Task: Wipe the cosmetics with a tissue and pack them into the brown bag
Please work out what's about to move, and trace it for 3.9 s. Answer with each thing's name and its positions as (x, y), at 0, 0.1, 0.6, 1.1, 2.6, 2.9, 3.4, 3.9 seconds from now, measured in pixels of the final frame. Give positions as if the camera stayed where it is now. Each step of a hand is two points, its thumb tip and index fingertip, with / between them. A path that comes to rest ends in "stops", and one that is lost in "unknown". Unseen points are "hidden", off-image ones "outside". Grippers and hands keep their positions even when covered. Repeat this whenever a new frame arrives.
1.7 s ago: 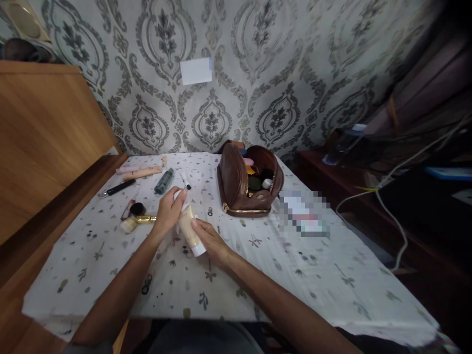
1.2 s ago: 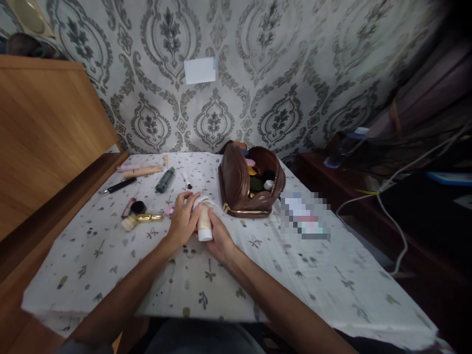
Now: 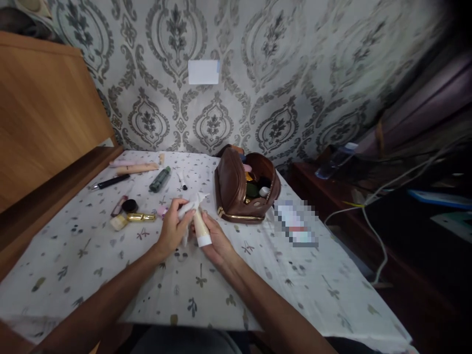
cream tube with white cap: (201, 227) (202, 228) (201, 230) (201, 237) (210, 224) (215, 220) (206, 217) (190, 231)
white tissue: (192, 206) (194, 206) (190, 210) (199, 213) (197, 231) (201, 236) (200, 238) (184, 210)
left hand: (192, 209)/(189, 205) (194, 212)/(191, 210) (191, 208)/(187, 209) (203, 222)/(198, 223) (204, 227)/(203, 224) (208, 236)/(208, 233) (210, 235)/(209, 235) (191, 209)/(190, 208)
right hand: (200, 210)/(197, 212) (201, 209)/(198, 209) (198, 212)/(194, 213) (203, 208)/(192, 215) (205, 212)/(203, 212) (211, 210)/(208, 212) (211, 204)/(203, 206) (193, 219)/(190, 208)

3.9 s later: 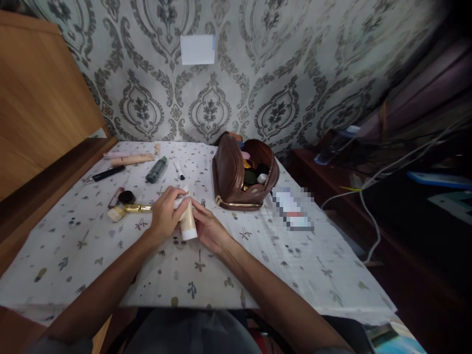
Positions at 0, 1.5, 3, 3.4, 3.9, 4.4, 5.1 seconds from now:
cream tube with white cap: (187, 219) (185, 216) (273, 144) (256, 157) (249, 170) stops
white tissue: (181, 200) (168, 201) hidden hidden hidden hidden hidden
left hand: (188, 198)/(187, 198) (170, 183)/(172, 188) (232, 193)/(246, 190) (230, 196)/(245, 195) (232, 197)/(244, 193) stops
right hand: (190, 207)/(187, 197) (186, 218)/(184, 198) (274, 141)/(278, 141) (256, 155)/(256, 150) (252, 170)/(257, 173) (254, 172)/(253, 174) (253, 178)/(245, 172)

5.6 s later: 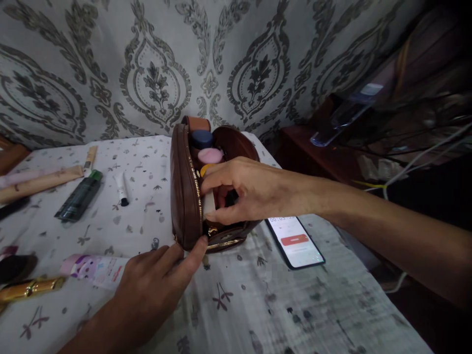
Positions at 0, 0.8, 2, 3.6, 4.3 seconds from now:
cream tube with white cap: (209, 203) (202, 191) stops
small pale yellow jar: outside outside outside (25, 318) (101, 350)
left hand: (183, 260)/(202, 241) (174, 287)/(194, 271) outside/(136, 337) (30, 348)/(34, 309) (59, 350)/outside
right hand: (208, 216)/(199, 215) (238, 252)/(220, 247) (218, 256)/(207, 235) outside outside/(91, 318)

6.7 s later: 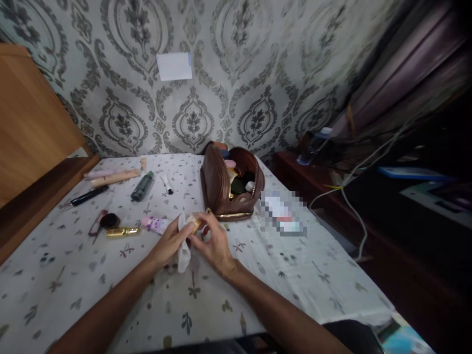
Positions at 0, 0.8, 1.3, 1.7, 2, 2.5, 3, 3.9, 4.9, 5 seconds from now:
white tissue: (183, 248) (185, 250) (193, 216) (249, 168) (243, 180) (246, 182) (246, 183) (245, 183) (209, 171) (200, 181)
small pale yellow jar: (193, 224) (195, 221) (231, 208) (272, 180) (275, 173) (257, 183) (250, 188) (239, 190) (244, 191) (244, 191)
left hand: (194, 223)/(196, 221) (195, 221)/(194, 233) (205, 197)/(200, 205) (247, 171)/(251, 173) (240, 191)/(242, 181) (240, 181)/(239, 183) (239, 180)/(242, 185) (236, 181)/(238, 186) (225, 172)/(219, 175) (217, 181)/(210, 185)
right hand: (189, 233)/(192, 217) (192, 233)/(193, 224) (226, 215)/(235, 204) (271, 183)/(275, 170) (272, 179)/(280, 174) (259, 187)/(258, 179) (252, 191)/(251, 190) (245, 191)/(243, 199) (241, 176)/(230, 172) (237, 175)/(229, 177)

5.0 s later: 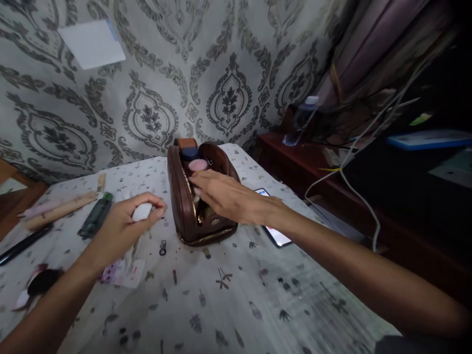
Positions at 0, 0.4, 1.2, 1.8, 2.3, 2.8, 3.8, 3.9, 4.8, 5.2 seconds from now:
white tissue: (142, 212) (129, 239) outside (45, 312) (5, 309) outside (95, 312) (93, 305) (100, 307) (87, 304)
pink-red lip gloss tube: (29, 286) (29, 286) (29, 286) (29, 286) (34, 280) (20, 278) (128, 284) (128, 283) (127, 277) (132, 270)
left hand: (166, 207)/(163, 210) (153, 232)/(152, 235) outside (52, 305)/(63, 287) (15, 305)/(21, 288) outside/(2, 293) (89, 288)/(99, 285) (87, 292)/(96, 284) (99, 310)/(115, 284) (83, 295)/(99, 274)
right hand: (196, 189)/(189, 192) (211, 164)/(195, 165) (209, 193)/(208, 189) (128, 292)/(120, 279) (120, 281)/(108, 267) (123, 279)/(113, 265) (96, 315)/(118, 298) (94, 319)/(115, 300) (112, 303)/(123, 283) (112, 292)/(124, 279)

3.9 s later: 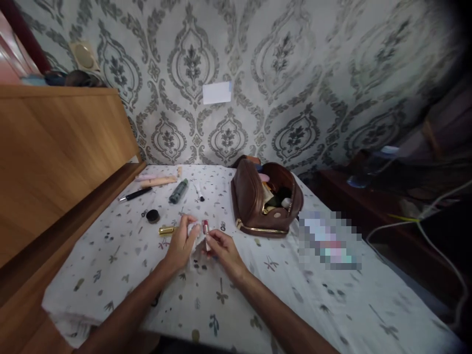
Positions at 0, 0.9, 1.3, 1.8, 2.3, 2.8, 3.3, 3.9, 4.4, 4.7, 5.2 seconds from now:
white tissue: (195, 234) (202, 235) (194, 231) (194, 232) (204, 239) (207, 241) (194, 230) (206, 241) (194, 229) (205, 238) (196, 231)
pink-red lip gloss tube: (206, 235) (208, 231) (210, 229) (205, 237) (209, 231) (211, 226) (204, 240) (212, 226) (203, 239) (210, 229) (204, 236)
left hand: (196, 225)/(195, 224) (203, 236)/(208, 228) (195, 224)/(199, 219) (196, 229)/(201, 222) (203, 238)/(211, 234) (204, 243)/(217, 238) (193, 229)/(200, 222) (204, 244)/(216, 238) (194, 230)/(200, 222) (201, 239)/(211, 234) (195, 231)/(202, 225)
right hand: (205, 236)/(203, 239) (217, 232)/(210, 230) (212, 229)/(211, 229) (208, 235)/(201, 237) (212, 231)/(207, 233) (214, 228)/(209, 232) (203, 242)/(197, 237) (213, 230)/(210, 227) (207, 239)/(198, 234) (211, 232)/(206, 227) (207, 238)/(199, 233)

